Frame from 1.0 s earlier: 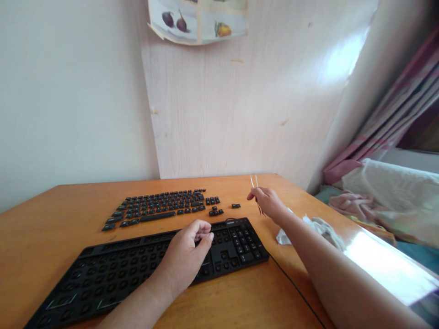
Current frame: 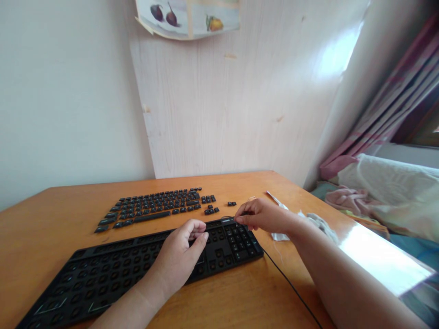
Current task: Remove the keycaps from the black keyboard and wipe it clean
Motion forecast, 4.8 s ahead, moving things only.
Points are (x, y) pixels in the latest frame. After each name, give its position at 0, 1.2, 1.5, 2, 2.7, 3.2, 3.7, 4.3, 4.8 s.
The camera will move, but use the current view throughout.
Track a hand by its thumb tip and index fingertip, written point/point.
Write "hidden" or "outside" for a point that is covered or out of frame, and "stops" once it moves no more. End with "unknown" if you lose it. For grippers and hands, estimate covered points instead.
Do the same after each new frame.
wire keycap puller with black handle: (247, 213) (242, 208) (244, 206) (246, 202) (235, 210) (226, 220) (227, 226) (228, 223) (252, 200)
black keycap: (239, 226) (239, 226) (239, 225) (238, 222) (211, 226) (206, 234) (206, 229) (210, 226) (243, 200)
right hand: (237, 222)/(236, 225) (235, 213)/(241, 220) (238, 213)/(242, 218) (239, 208)/(243, 214) (222, 209)/(228, 218) (212, 224)/(215, 231) (215, 233)/(212, 229) (219, 228)/(215, 222) (246, 203)/(245, 201)

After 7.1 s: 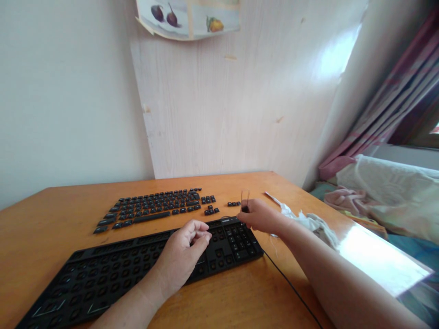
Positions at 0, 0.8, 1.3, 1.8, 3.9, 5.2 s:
wire keycap puller with black handle: (245, 209) (245, 209) (245, 209) hidden hidden (259, 192)
black keycap: (243, 225) (243, 225) (243, 226) hidden hidden (242, 203)

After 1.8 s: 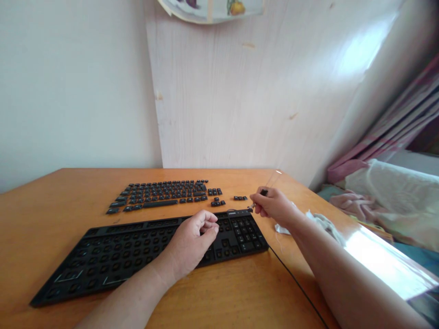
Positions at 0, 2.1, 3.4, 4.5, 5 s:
wire keycap puller with black handle: hidden hidden (267, 188) (248, 212) (245, 215)
left hand: (218, 227)/(218, 224) (218, 224)/(215, 216) (217, 221)/(215, 215) (207, 229)/(203, 220) (208, 228)/(203, 219)

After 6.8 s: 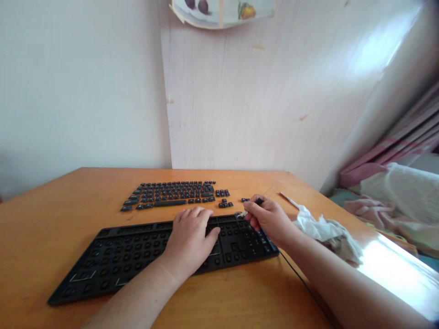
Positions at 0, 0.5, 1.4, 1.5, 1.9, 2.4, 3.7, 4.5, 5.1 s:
wire keycap puller with black handle: (257, 203) (246, 218) (243, 227) (242, 227) (255, 207) (257, 202) (255, 204) (266, 193) (260, 210)
black keycap: (239, 216) (226, 221) (224, 223) (224, 223) (240, 204) (247, 203) stops
left hand: (218, 228)/(216, 218) (230, 225)/(229, 222) (226, 227)/(224, 217) (227, 228)/(224, 217) (221, 217)/(219, 212) (212, 215)/(212, 214) (214, 220)/(213, 221) stops
right hand: (246, 203)/(250, 211) (232, 218)/(232, 226) (233, 231)/(226, 222) (233, 232)/(226, 224) (245, 209)/(243, 205) (251, 206)/(249, 204) (251, 206)/(247, 206) (254, 193)/(252, 198) (247, 212)/(254, 221)

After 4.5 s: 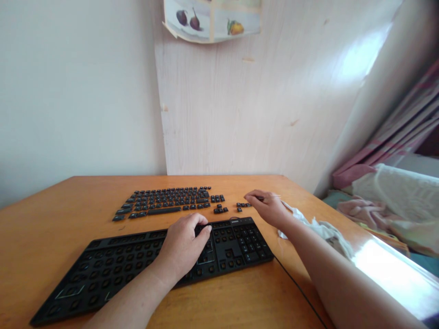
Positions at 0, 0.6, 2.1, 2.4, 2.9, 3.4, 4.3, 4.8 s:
wire keycap puller with black handle: (259, 197) (254, 214) (248, 215) (251, 212) (257, 204) (243, 221) (242, 227) (258, 206)
black keycap: (243, 232) (243, 232) (243, 232) (245, 232) (242, 220) (222, 227) (223, 223) (247, 206)
left hand: (208, 227)/(208, 228) (209, 228)/(209, 229) (211, 232)/(210, 231) (212, 236)/(210, 233) (212, 236)/(211, 231) (227, 231)/(226, 227) (221, 229)/(219, 220) (210, 234)/(211, 229)
right hand: (248, 198)/(247, 203) (241, 218)/(249, 226) (239, 222)/(247, 228) (244, 222)/(249, 226) (244, 206)/(251, 213) (227, 221)/(232, 229) (231, 227)/(225, 221) (252, 209)/(249, 207)

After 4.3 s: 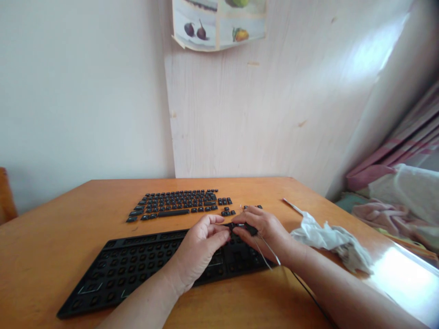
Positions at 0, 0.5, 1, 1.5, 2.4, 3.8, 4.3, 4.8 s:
wire keycap puller with black handle: (250, 229) (266, 209) (263, 211) (262, 212) (272, 215) (265, 213) (272, 203) (255, 221)
black keycap: (230, 226) (255, 209) stops
black keycap: hidden (258, 235) (258, 235) (258, 235) (258, 235) (258, 233) (258, 222) (233, 228)
left hand: (229, 231)/(227, 223) (218, 236)/(219, 232) (220, 239)/(220, 234) (220, 239)/(220, 234) (223, 241)/(220, 234) (223, 240)/(220, 233) (223, 241)/(220, 233) (238, 236)/(237, 230)
right hand: (238, 230)/(233, 224) (260, 211)/(257, 210) (257, 213)/(253, 211) (256, 213)/(253, 210) (260, 217)/(267, 225) (257, 222)/(263, 226) (260, 208)/(268, 215) (238, 221)/(245, 230)

